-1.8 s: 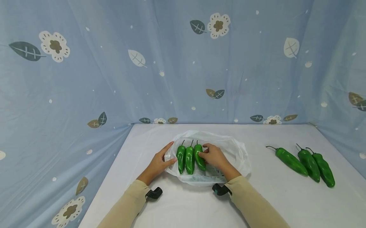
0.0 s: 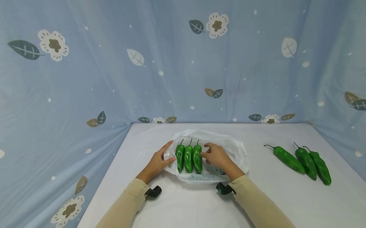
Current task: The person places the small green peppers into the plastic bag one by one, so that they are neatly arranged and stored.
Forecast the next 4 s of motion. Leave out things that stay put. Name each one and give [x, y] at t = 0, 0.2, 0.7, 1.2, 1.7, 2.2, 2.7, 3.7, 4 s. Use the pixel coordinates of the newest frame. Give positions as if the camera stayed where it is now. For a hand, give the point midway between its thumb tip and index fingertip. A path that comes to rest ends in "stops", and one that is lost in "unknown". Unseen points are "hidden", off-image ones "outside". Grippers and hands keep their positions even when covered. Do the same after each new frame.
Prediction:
right hand: [201, 151] [204, 151] [212, 151] [219, 150] [230, 150] [242, 151] [249, 152] [269, 153] [274, 154]

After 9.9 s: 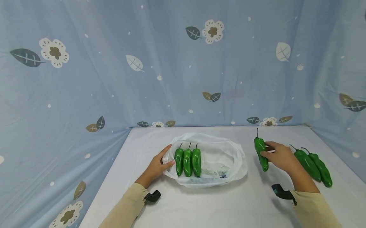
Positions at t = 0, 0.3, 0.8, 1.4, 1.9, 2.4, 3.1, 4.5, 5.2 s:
small green pepper: [261, 153] [257, 153] [246, 153] [233, 155] [226, 160] [218, 162] [214, 162] [205, 160] [205, 161]
right hand: [264, 149] [259, 149] [247, 149] [233, 150] [225, 155] [217, 158] [211, 157] [205, 155] [205, 157]

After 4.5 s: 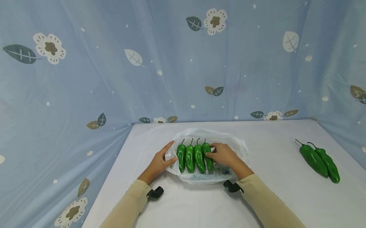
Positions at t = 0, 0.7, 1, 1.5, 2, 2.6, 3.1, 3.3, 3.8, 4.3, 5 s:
right hand: [207, 151] [208, 154] [208, 152] [218, 151] [229, 148] [248, 147] [258, 147] [262, 147] [279, 149] [293, 151] [307, 151]

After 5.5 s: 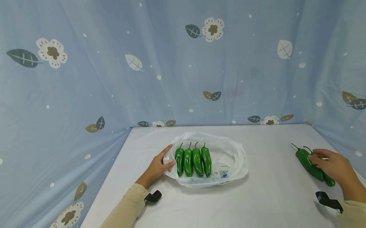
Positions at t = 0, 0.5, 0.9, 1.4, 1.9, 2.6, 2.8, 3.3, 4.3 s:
plump green pepper: [309, 164] [309, 163] [305, 161] [299, 161] [297, 162] [291, 162] [288, 161] [281, 160] [267, 154]
right hand: [315, 155] [316, 157] [311, 157] [301, 157] [301, 157] [294, 156] [291, 155] [284, 154] [269, 147]

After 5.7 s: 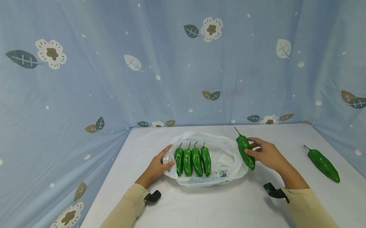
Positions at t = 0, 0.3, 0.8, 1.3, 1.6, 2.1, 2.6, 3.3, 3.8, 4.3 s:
plump green pepper: [246, 152] [241, 157] [235, 160] [226, 163] [224, 163] [220, 160] [216, 160] [213, 160] stops
right hand: [246, 146] [240, 150] [232, 154] [224, 158] [222, 157] [219, 154] [215, 152] [213, 153] [214, 157] [214, 158]

